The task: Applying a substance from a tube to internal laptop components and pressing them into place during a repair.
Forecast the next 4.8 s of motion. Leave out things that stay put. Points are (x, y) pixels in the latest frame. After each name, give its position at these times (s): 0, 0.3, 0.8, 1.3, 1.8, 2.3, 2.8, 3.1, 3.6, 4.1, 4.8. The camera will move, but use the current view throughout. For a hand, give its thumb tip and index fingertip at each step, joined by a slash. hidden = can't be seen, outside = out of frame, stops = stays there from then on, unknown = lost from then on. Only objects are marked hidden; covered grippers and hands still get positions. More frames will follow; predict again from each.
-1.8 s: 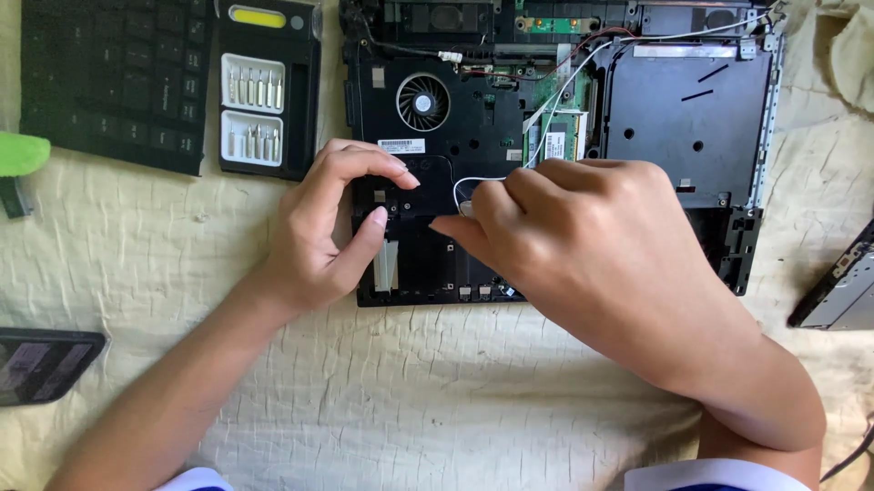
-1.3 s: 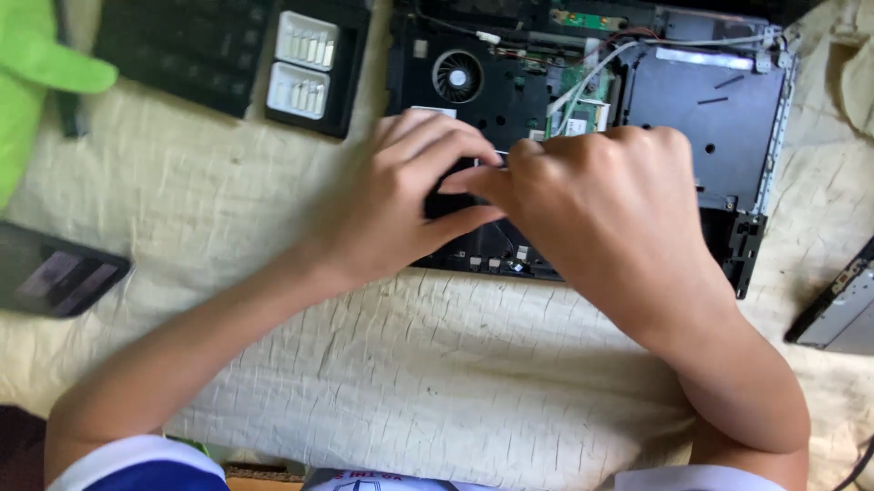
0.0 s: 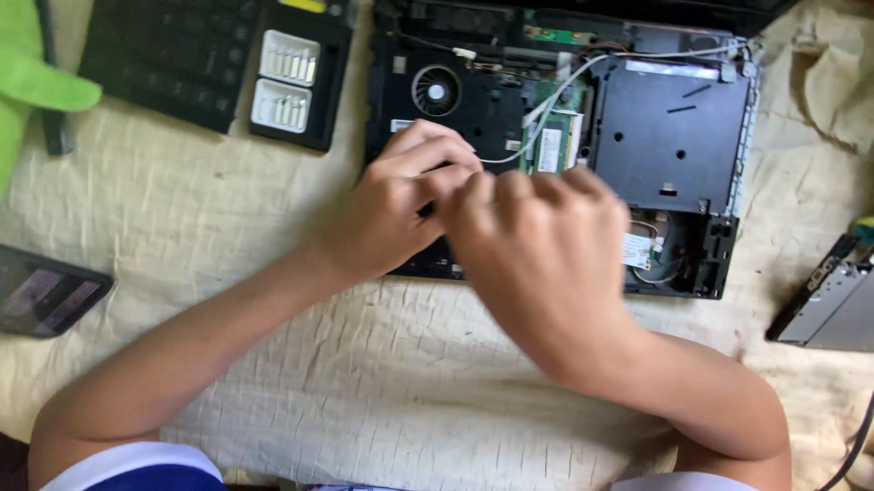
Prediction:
thin white antenna cable: (553, 102) (549, 97) (548, 98) (554, 91) (549, 97) (542, 97) (539, 98) (537, 101) (530, 101) (531, 106) (527, 109)
left hand: (476, 189)/(470, 189) (473, 175)/(487, 162) (487, 187)/(505, 166) (462, 164)/(474, 153) (453, 153)/(452, 179) (483, 184)/(478, 194) (480, 186)/(477, 171) (482, 183)/(471, 176) (476, 183)/(466, 188) (497, 223)/(495, 173) (449, 162)/(455, 172)
right hand: (458, 165)/(488, 239) (486, 174)/(483, 181) (486, 189)/(471, 191) (479, 161)/(476, 209) (474, 153)/(469, 223) (483, 179)/(480, 155) (493, 181)/(483, 206) (505, 161)/(486, 213) (492, 140)/(486, 174) (484, 172)/(481, 189) (466, 145)/(469, 192)

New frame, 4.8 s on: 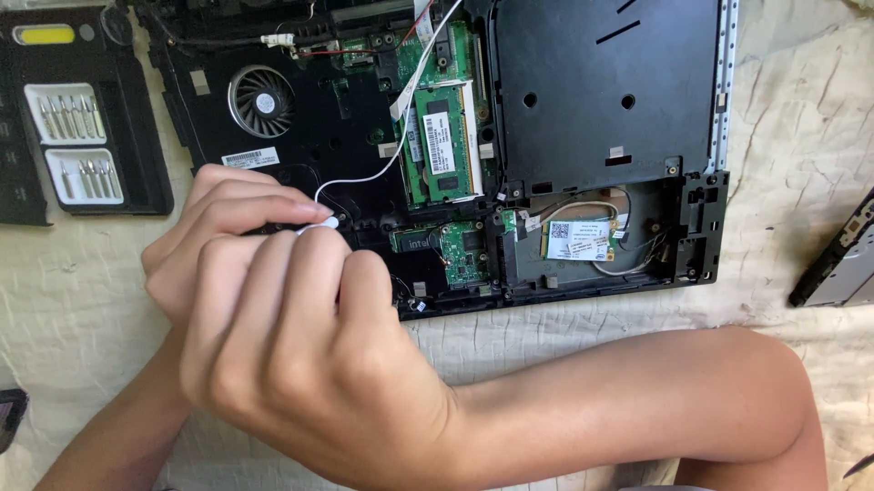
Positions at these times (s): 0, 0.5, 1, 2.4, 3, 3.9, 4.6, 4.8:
white applicator tube: (322, 225) (279, 233) (310, 240) hidden (330, 246) hidden (366, 167) (365, 78)
thin white antenna cable: (415, 78) (416, 71) (416, 73) (422, 79) (423, 77) (396, 88) (403, 32) (403, 11)
left hand: (283, 215)/(304, 219) (270, 276)/(349, 310) (323, 240)/(318, 239) (325, 235)/(349, 234) (322, 235)/(332, 239) (318, 264)/(316, 250) (356, 252)/(317, 139) (360, 259)/(313, 138)
right hand: (224, 241)/(287, 278) (229, 239)/(272, 281) (214, 289)/(272, 316) (269, 278)/(309, 306) (264, 287)/(314, 274) (306, 250)/(302, 268) (381, 181)/(367, 173) (356, 111)/(332, 98)

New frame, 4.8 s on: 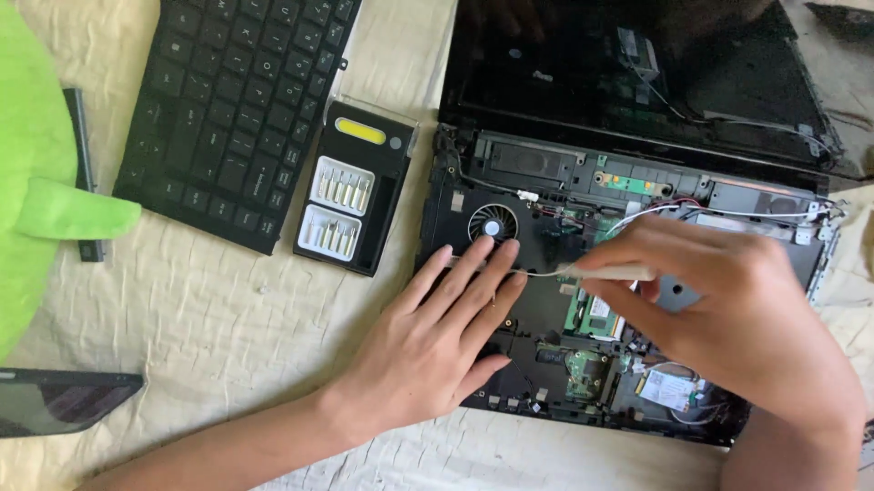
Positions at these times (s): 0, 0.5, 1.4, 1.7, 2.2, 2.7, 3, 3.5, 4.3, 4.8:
white applicator tube: (612, 273) (699, 149) (557, 236) (609, 218) (634, 228) (554, 231) (607, 241) (599, 268) (624, 245) (619, 191)
thin white antenna cable: (625, 222) (633, 213) (649, 196) (579, 256) (586, 259) (650, 203) (636, 211) (624, 224) (633, 221) (617, 244)
left hand: (512, 362)/(525, 273) (515, 354)/(528, 269) (489, 318)/(499, 283) (489, 316)/(500, 283) (488, 313)/(503, 281) (491, 315)/(503, 282) (490, 313)/(502, 284) (490, 314)/(499, 285) (491, 317)/(502, 288) (490, 320)/(505, 293)
right hand: (593, 286)/(578, 272) (700, 153)/(701, 135) (532, 241)/(534, 221) (602, 207)/(615, 198) (631, 223)/(649, 209) (534, 227)/(543, 224) (609, 255)/(620, 254) (603, 280)/(618, 283) (627, 256)/(638, 263) (636, 184)/(635, 180)

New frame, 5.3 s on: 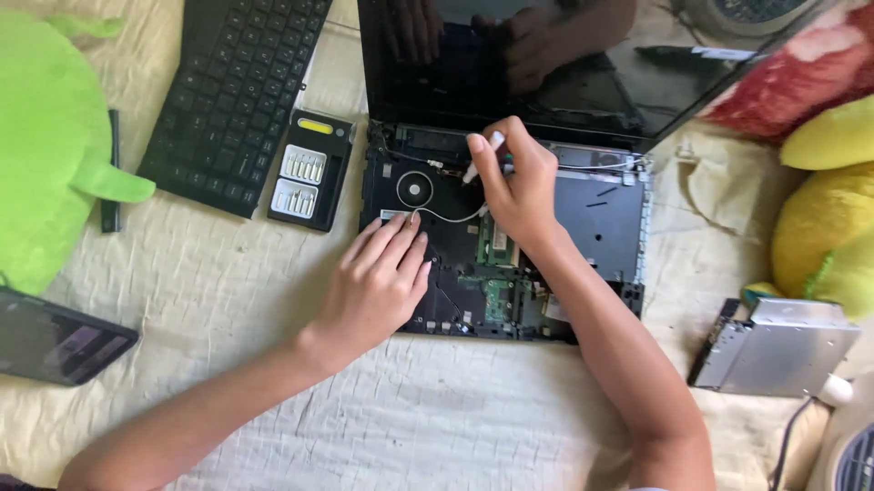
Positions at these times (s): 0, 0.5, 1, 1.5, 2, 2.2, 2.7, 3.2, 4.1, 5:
white applicator tube: (483, 155) (496, 149) (617, 189) (582, 203) (580, 201) (560, 219) (572, 215) (563, 218) (565, 210) (567, 211)
thin white antenna cable: (478, 214) (480, 204) (508, 185) (516, 191) (518, 174) (516, 171) (512, 171) (511, 169) (510, 176) (510, 176)
left hand: (429, 260)/(426, 240) (452, 257)/(424, 232) (457, 229)/(459, 187) (463, 247)/(466, 238) (427, 197)/(410, 232) (417, 190)/(398, 230) (399, 185)/(388, 228) (418, 194)/(389, 231) (424, 198)/(397, 233) (423, 199)/(412, 224)
right hand: (481, 134)/(485, 151) (481, 136)/(495, 143) (585, 184)/(612, 194) (576, 187)/(577, 208) (571, 193)/(565, 203) (548, 214)/(545, 222) (552, 202)/(554, 214) (536, 213)/(550, 221) (550, 200)/(550, 208) (549, 200)/(549, 209)

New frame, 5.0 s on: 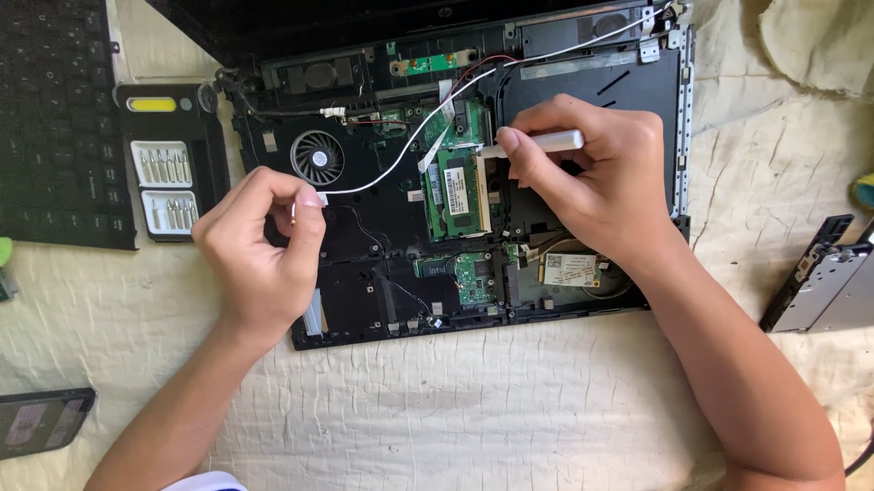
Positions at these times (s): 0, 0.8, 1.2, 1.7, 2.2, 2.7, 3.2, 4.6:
right hand: (504, 133)/(511, 144) (503, 133)/(510, 145) (504, 135)/(511, 146) (503, 137)/(511, 150) (503, 137)/(510, 151) (500, 140)/(507, 154) (505, 140)/(503, 158) (505, 139)/(503, 161)

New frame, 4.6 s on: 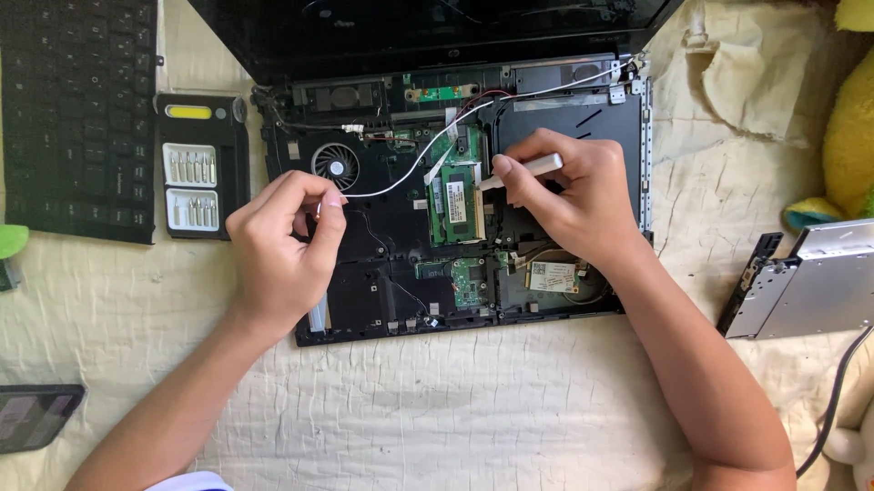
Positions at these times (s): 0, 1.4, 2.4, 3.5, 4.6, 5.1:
right hand: (503, 157)/(501, 175) (500, 158)/(496, 180) (498, 164)/(497, 182) (497, 167)/(496, 185) stops

